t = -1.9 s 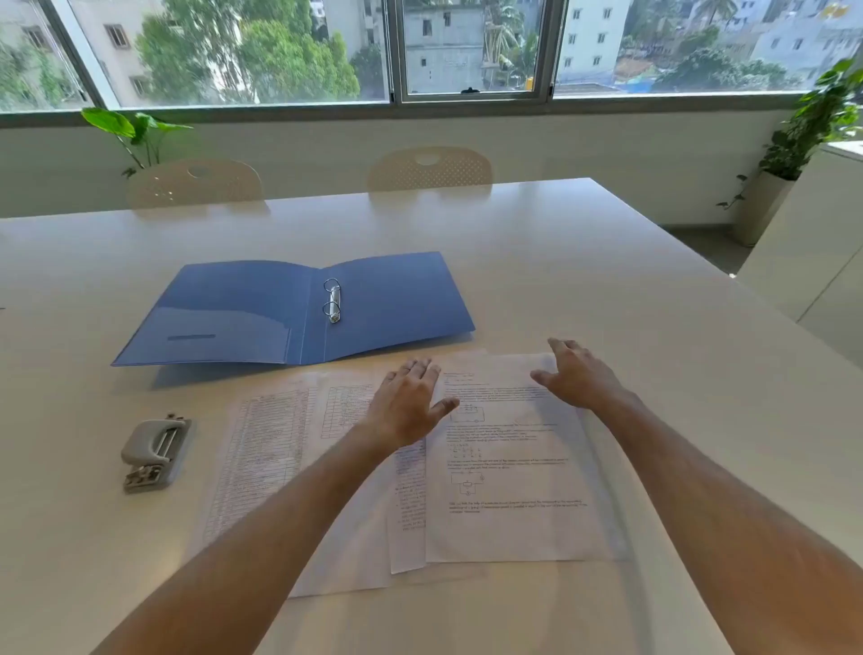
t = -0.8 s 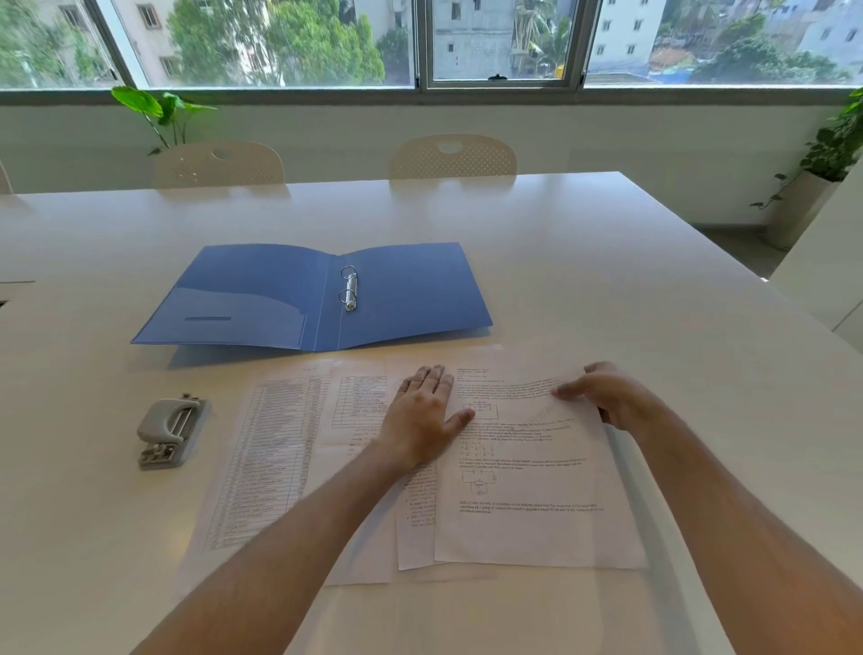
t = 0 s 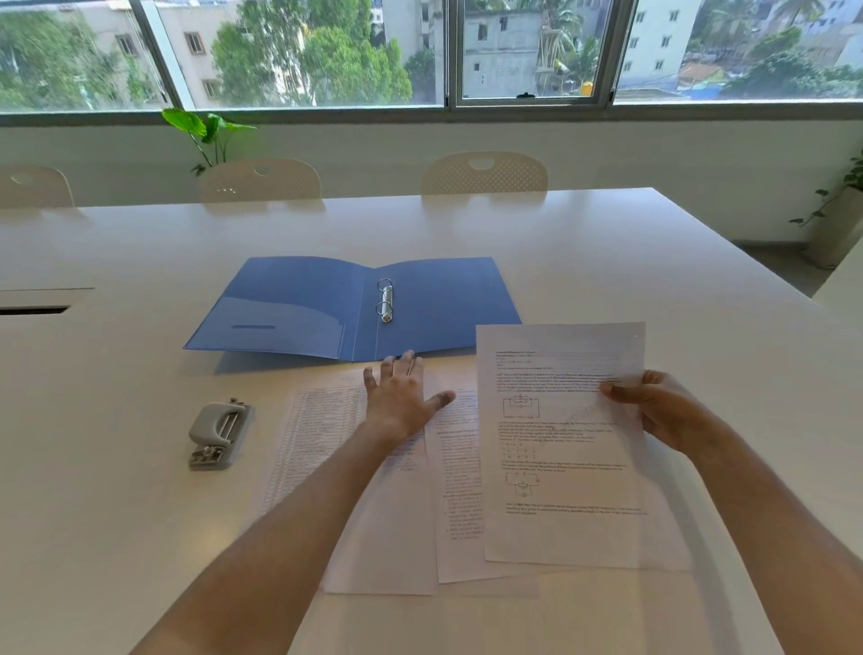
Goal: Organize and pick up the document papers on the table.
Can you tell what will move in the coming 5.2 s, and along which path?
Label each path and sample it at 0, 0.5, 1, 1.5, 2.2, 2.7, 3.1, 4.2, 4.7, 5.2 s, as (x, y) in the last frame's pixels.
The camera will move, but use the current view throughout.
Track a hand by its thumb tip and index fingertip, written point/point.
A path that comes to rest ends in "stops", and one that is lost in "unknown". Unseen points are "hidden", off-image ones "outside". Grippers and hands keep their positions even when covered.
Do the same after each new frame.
printed sheet with circuit diagrams: (566, 439) (557, 439) (529, 420) (510, 400) (515, 384) (520, 333) (507, 324) (490, 378) (479, 394) (469, 403)
printed sheet with paragraphs of text: (461, 479) (455, 462) (448, 428) hidden hidden hidden hidden hidden hidden hidden
printed sheet with a short table: (394, 500) (394, 500) (394, 500) (394, 500) (394, 500) (394, 500) (394, 500) (386, 496) (367, 483) (357, 476)
left hand: (453, 390)/(418, 356) (455, 392)/(435, 371) (441, 345)/(462, 353) (460, 367)/(459, 340) (453, 354)/(464, 331) (453, 313)/(457, 295) (454, 330)/(454, 311) (393, 402)/(366, 373) (393, 386)/(385, 371) (379, 356)/(389, 347)
right hand: (600, 393)/(590, 385) (587, 391)/(579, 383) (566, 377)/(555, 366) (557, 373)/(550, 363) (558, 347)/(552, 343) (561, 331)/(560, 311) (545, 335)/(543, 305) (523, 372)/(521, 366) (513, 389)/(513, 384) (506, 400)/(499, 388)

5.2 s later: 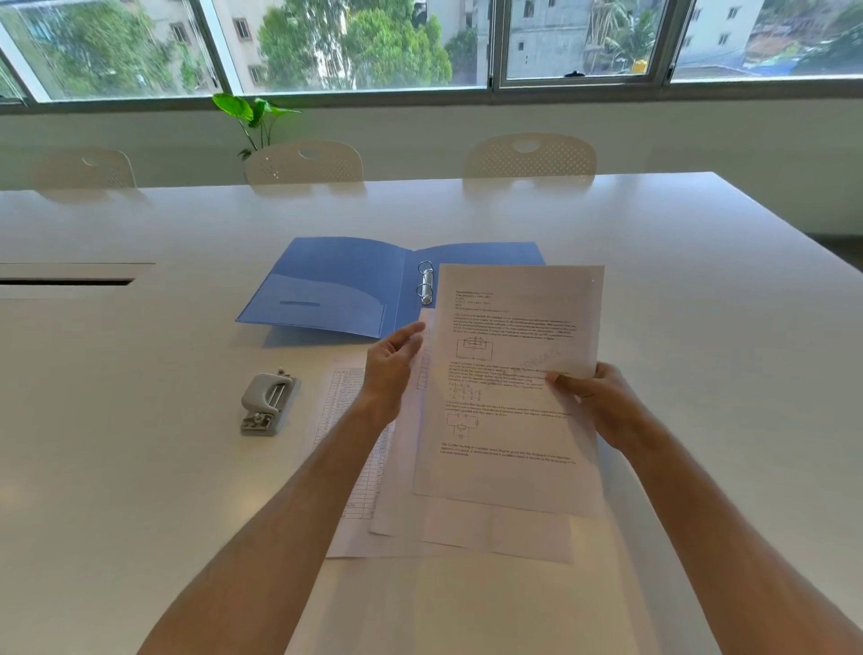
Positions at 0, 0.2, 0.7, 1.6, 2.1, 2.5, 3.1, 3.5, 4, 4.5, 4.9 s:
printed sheet with circuit diagrams: (512, 385) (501, 390) (508, 359) (517, 284) (515, 297) (518, 306) (495, 352) (492, 365) (471, 382) (469, 362) (479, 349)
printed sheet with a short table: (405, 446) (398, 462) (484, 498) hidden hidden hidden hidden hidden hidden hidden hidden
printed sheet with a long table: (361, 473) (361, 473) (361, 473) (361, 473) (361, 473) (361, 473) (376, 459) (374, 466) (348, 462) (353, 448) (349, 422)
left hand: (421, 335)/(432, 327) (435, 334)/(437, 329) (443, 302)/(432, 286) (461, 285)/(464, 261) (474, 314)/(469, 293) (440, 294)/(450, 307) (385, 386)/(345, 356) (388, 387)/(352, 357) (401, 352)/(392, 330) (343, 307)/(366, 324) (404, 334)/(412, 331)
right hand: (551, 383)/(541, 373) (540, 392)/(530, 377) (547, 355)/(552, 326) (569, 305)/(577, 272) (543, 329)/(548, 302) (555, 316)/(553, 305) (528, 358)/(526, 350) (526, 371)/(523, 363) (506, 387)/(500, 377) (506, 370)/(505, 353) (520, 362)/(515, 337)

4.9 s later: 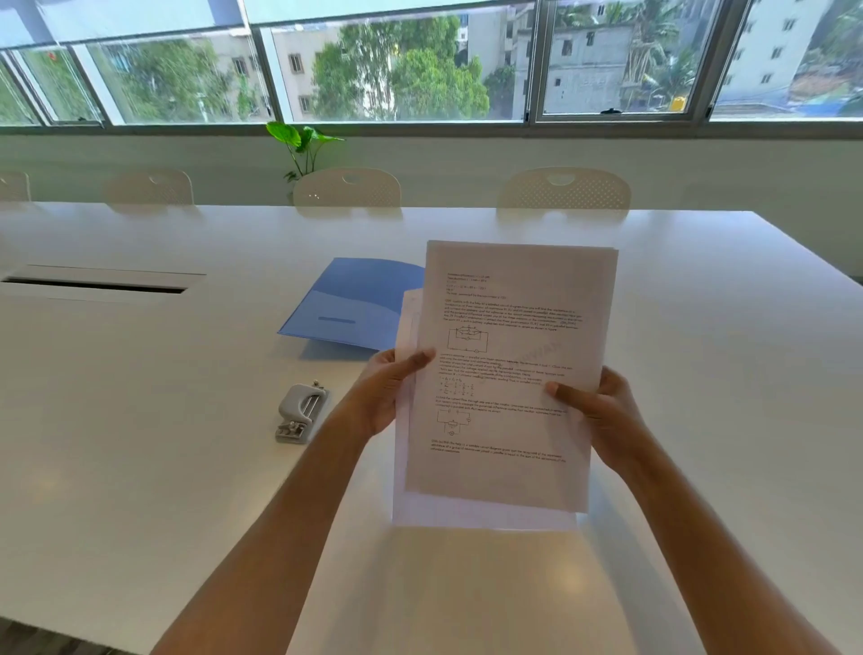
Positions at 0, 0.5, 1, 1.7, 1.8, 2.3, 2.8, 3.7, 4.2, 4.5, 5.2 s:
printed sheet with circuit diagrams: (510, 375) (506, 339) (502, 347) (489, 325) (465, 303) (495, 341) (504, 378) (503, 367) (500, 349) (520, 342) (502, 317)
left hand: (439, 356)/(445, 353) (454, 321)/(459, 308) (463, 352)/(463, 333) (455, 347)/(452, 331) (443, 339)/(436, 321) (438, 367)/(434, 345) (422, 335)/(425, 333) (429, 365)/(430, 352) (433, 330)/(438, 326) (463, 305)/(465, 304) (456, 316)/(461, 310)
right hand: (550, 390)/(546, 366) (543, 377)/(551, 347) (535, 387)/(540, 363) (548, 391)/(546, 376) (557, 388)/(557, 379) (569, 383)/(565, 374) (588, 381)/(587, 377) (570, 389)/(571, 371) (589, 325)/(632, 272) (541, 303)/(534, 285) (550, 313)/(547, 312)

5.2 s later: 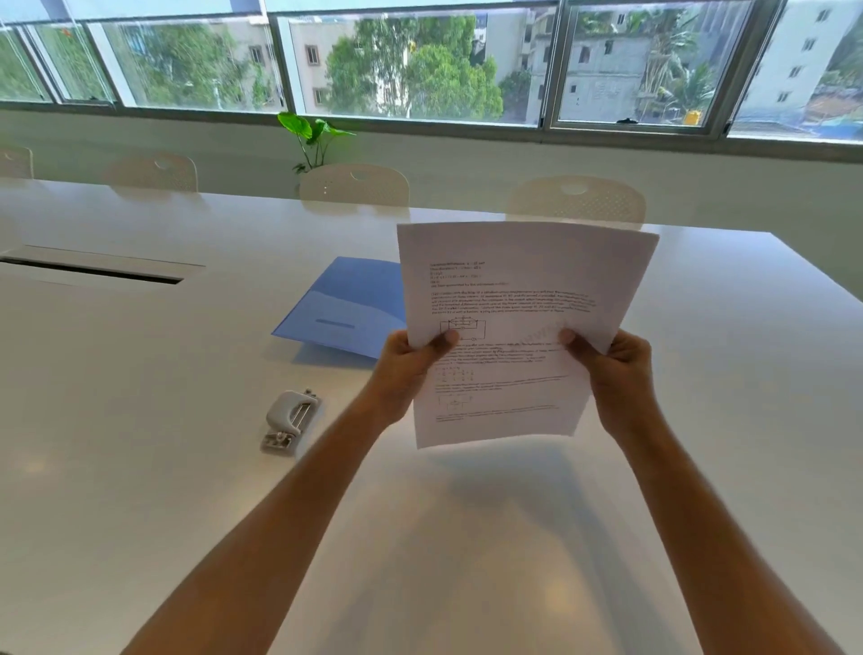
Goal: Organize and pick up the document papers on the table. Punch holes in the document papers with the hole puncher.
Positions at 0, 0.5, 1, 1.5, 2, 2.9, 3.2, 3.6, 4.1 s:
printed sheet with circuit diagrams: (510, 338) (511, 345) (499, 383) (475, 415) (474, 418) (499, 429) (509, 434) (513, 430) (505, 426)
grey hole puncher: (290, 421) (290, 421) (290, 421) (289, 420) (285, 422) (354, 415) (396, 416) (416, 407) (416, 394)
left hand: (460, 333)/(466, 327) (460, 344)/(466, 331) (433, 366)/(440, 372) (303, 376)/(290, 375) (307, 408)/(281, 415) (354, 380)/(367, 394) (395, 381)/(402, 397) (414, 375)/(421, 392) (416, 368)/(422, 384)
right hand: (562, 336)/(559, 336) (556, 340)/(550, 353) (537, 360)/(533, 373) (507, 386)/(508, 399) (508, 395)/(505, 403) (534, 406)/(531, 414) (551, 413)/(544, 417) (552, 410)/(545, 414) (545, 404)/(538, 409)

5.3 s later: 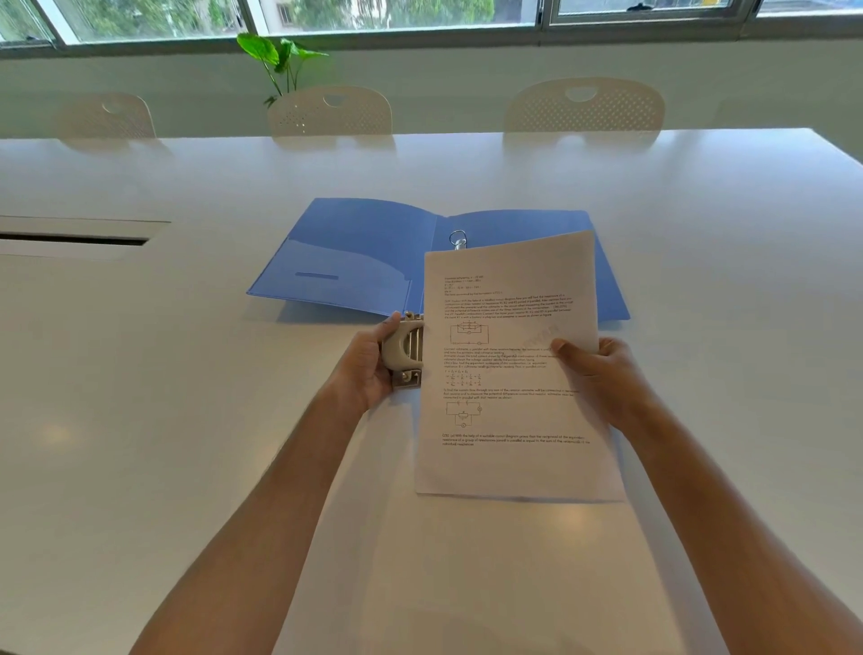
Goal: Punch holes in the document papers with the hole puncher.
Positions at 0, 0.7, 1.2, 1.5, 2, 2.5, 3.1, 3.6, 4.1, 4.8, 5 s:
printed sheet with circuit diagrams: (512, 367) (512, 360) (509, 354) (512, 351) (508, 347) (498, 357) stops
left hand: (404, 318)/(420, 327) (397, 313)/(418, 327) (398, 311)/(417, 326) (400, 313)/(416, 324) (406, 322)/(419, 329) (408, 320)/(419, 331) (406, 320)/(419, 331) (407, 320)/(418, 331) (392, 305)/(407, 336) (390, 298)/(409, 334) (391, 297)/(408, 334)
right hand: (553, 344)/(547, 349) (554, 336)/(548, 344) (552, 321)/(547, 332) (556, 315)/(551, 329) (551, 302)/(548, 319) (541, 320)/(537, 336) (541, 325)/(537, 337) (544, 325)/(537, 338) (541, 326)/(535, 336) (542, 335)/(536, 342) (543, 336)/(536, 342)

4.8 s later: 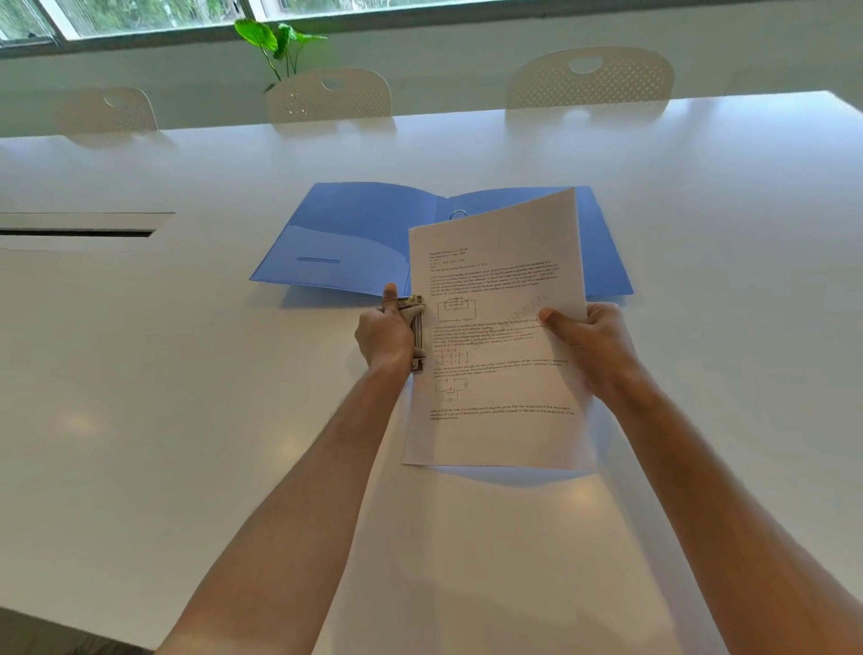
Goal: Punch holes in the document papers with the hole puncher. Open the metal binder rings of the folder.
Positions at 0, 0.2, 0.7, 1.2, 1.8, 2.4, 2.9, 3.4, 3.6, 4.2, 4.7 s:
printed sheet with circuit diagrams: (499, 336) (500, 337) (500, 342) (502, 346) (519, 363) (525, 372) (528, 369) (536, 382) (542, 398) (553, 441) (553, 447)
grey hole puncher: (411, 332) (412, 332) (410, 333) (367, 344) (303, 349) (297, 354) (305, 357) (297, 356) stops
left hand: (390, 279)/(410, 315) (391, 278)/(409, 314) (408, 269)/(426, 308) (391, 322)/(368, 321) (328, 329)/(308, 333) (320, 336)/(304, 343) (327, 338)/(288, 331) (452, 335)/(448, 345) (455, 351)/(454, 359) (461, 384)/(451, 391) (447, 301)/(440, 309)
right hand: (543, 311)/(537, 318) (544, 312)/(537, 319) (546, 314)/(540, 321) (548, 321)/(543, 326) (562, 337)/(558, 342) (570, 349)/(567, 354) (579, 349)/(575, 353) (587, 359)/(581, 364) (592, 373)/(587, 377) (603, 401)/(610, 405) (593, 321)/(628, 342)

